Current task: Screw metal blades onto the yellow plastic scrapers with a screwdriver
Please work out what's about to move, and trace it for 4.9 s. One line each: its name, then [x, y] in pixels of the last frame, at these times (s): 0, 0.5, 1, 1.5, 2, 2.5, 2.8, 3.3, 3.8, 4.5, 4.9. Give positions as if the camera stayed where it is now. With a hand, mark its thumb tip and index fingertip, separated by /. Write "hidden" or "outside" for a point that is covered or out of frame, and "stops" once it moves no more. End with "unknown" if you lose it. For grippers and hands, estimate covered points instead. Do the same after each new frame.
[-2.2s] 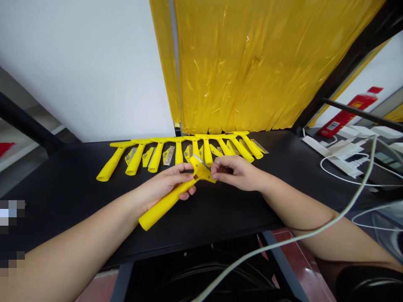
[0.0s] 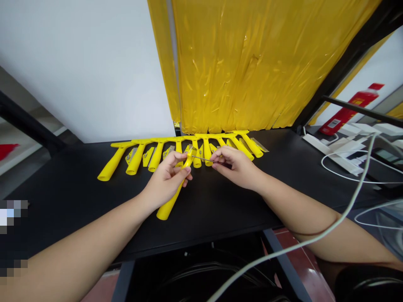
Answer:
yellow plastic scraper: [177, 186] [176, 183] [176, 182] [175, 181] [175, 180] [175, 177] [174, 178] [175, 174] [175, 176] [175, 179] [169, 180]
small red-handled screwdriver: [212, 160] [211, 158] [213, 156] [213, 157] [212, 158] [212, 154] [212, 156] [212, 160] [211, 160] [207, 167] [203, 185]
left hand: [193, 169]/[187, 161] [190, 167]/[184, 160] [189, 167]/[183, 158] [188, 165]/[183, 158] [187, 165]/[182, 159] [187, 164]/[182, 158] [186, 165]/[181, 158] [187, 168]/[184, 159] [185, 169]/[181, 154] [191, 171]/[180, 158] [183, 159]/[176, 159]
right hand: [215, 166]/[212, 164] [216, 155]/[211, 158] [211, 162]/[220, 158] [213, 162]/[217, 160] [214, 165]/[217, 161] [216, 158]/[222, 159] [215, 161]/[217, 161] [217, 152]/[219, 170] [213, 162]/[218, 168] [206, 171]/[212, 177] [206, 190]/[209, 188]

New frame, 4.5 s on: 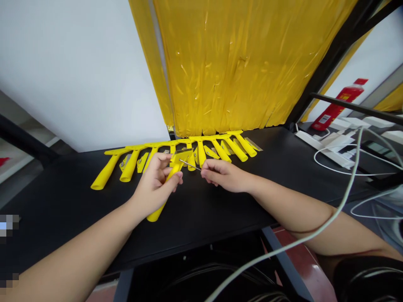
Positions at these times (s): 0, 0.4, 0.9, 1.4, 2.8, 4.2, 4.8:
yellow plastic scraper: [168, 184] [160, 186] [165, 186] [164, 188] [181, 179] [245, 123] [257, 138]
small red-handled screwdriver: [200, 169] [198, 188] [197, 189] [197, 188] hidden [203, 188] [203, 188]
left hand: [184, 175]/[172, 163] [176, 163]/[169, 164] [172, 162]/[171, 162] [182, 169]/[170, 164] [185, 186]/[162, 176] [189, 210]/[197, 197] [192, 212]/[194, 204]
right hand: [199, 174]/[206, 179] [201, 193]/[205, 190] [195, 187]/[199, 189] [193, 191]/[197, 192] [193, 204]/[186, 204] [253, 129]/[251, 131] [258, 140]/[258, 142]

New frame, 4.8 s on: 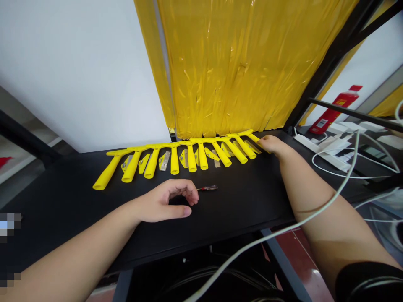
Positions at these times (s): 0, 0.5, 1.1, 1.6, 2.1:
yellow plastic scraper: [244, 146] [244, 146] [244, 146] [244, 135] [186, 182]
left hand: [193, 212]/[195, 204] [194, 214]/[195, 207] [194, 216]/[196, 207] [195, 213]/[197, 206] [187, 177]/[192, 181]
right hand: [257, 143]/[258, 145] [257, 146]/[257, 147] [240, 148]/[247, 144] [240, 138]/[243, 137] [200, 201]/[197, 187]

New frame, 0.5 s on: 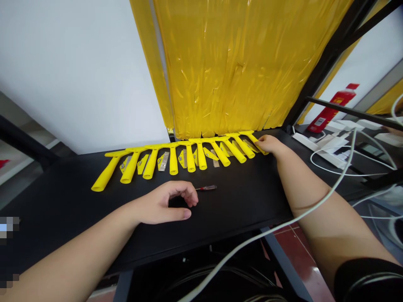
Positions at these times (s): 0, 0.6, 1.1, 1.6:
yellow plastic scraper: [243, 146] [242, 145] [242, 134] [184, 182]
left hand: [193, 214]/[194, 206] [193, 215]/[195, 207] [194, 213]/[196, 205] [186, 177]/[191, 180]
right hand: [255, 145]/[256, 146] [239, 148]/[245, 144] [238, 138]/[242, 136] [199, 201]/[196, 187]

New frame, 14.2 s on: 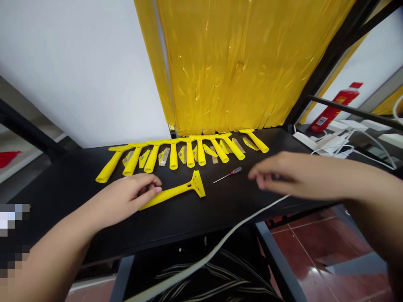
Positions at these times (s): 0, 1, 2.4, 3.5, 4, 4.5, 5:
yellow plastic scraper: [173, 192] [172, 191] [147, 202] [164, 189] [164, 189] [170, 185] [170, 184]
metal scraper blade: [251, 143] [255, 153] [193, 185] [208, 173] [212, 172] [209, 161] [207, 166]
yellow blade clamp plate: [249, 144] [252, 154] [195, 188] [206, 174] [203, 172] stops
left hand: [161, 192]/[161, 190] [185, 193]/[187, 188] [163, 196]/[157, 192] [179, 191]/[182, 188] [179, 191]/[182, 187] [183, 188]/[189, 180] [182, 186]/[187, 178]
right hand: [257, 175]/[253, 172] [256, 159]/[255, 158] [206, 186]/[204, 192] [225, 174]/[218, 176] [224, 172]/[217, 172] [210, 170]/[213, 168] [207, 174]/[209, 170]

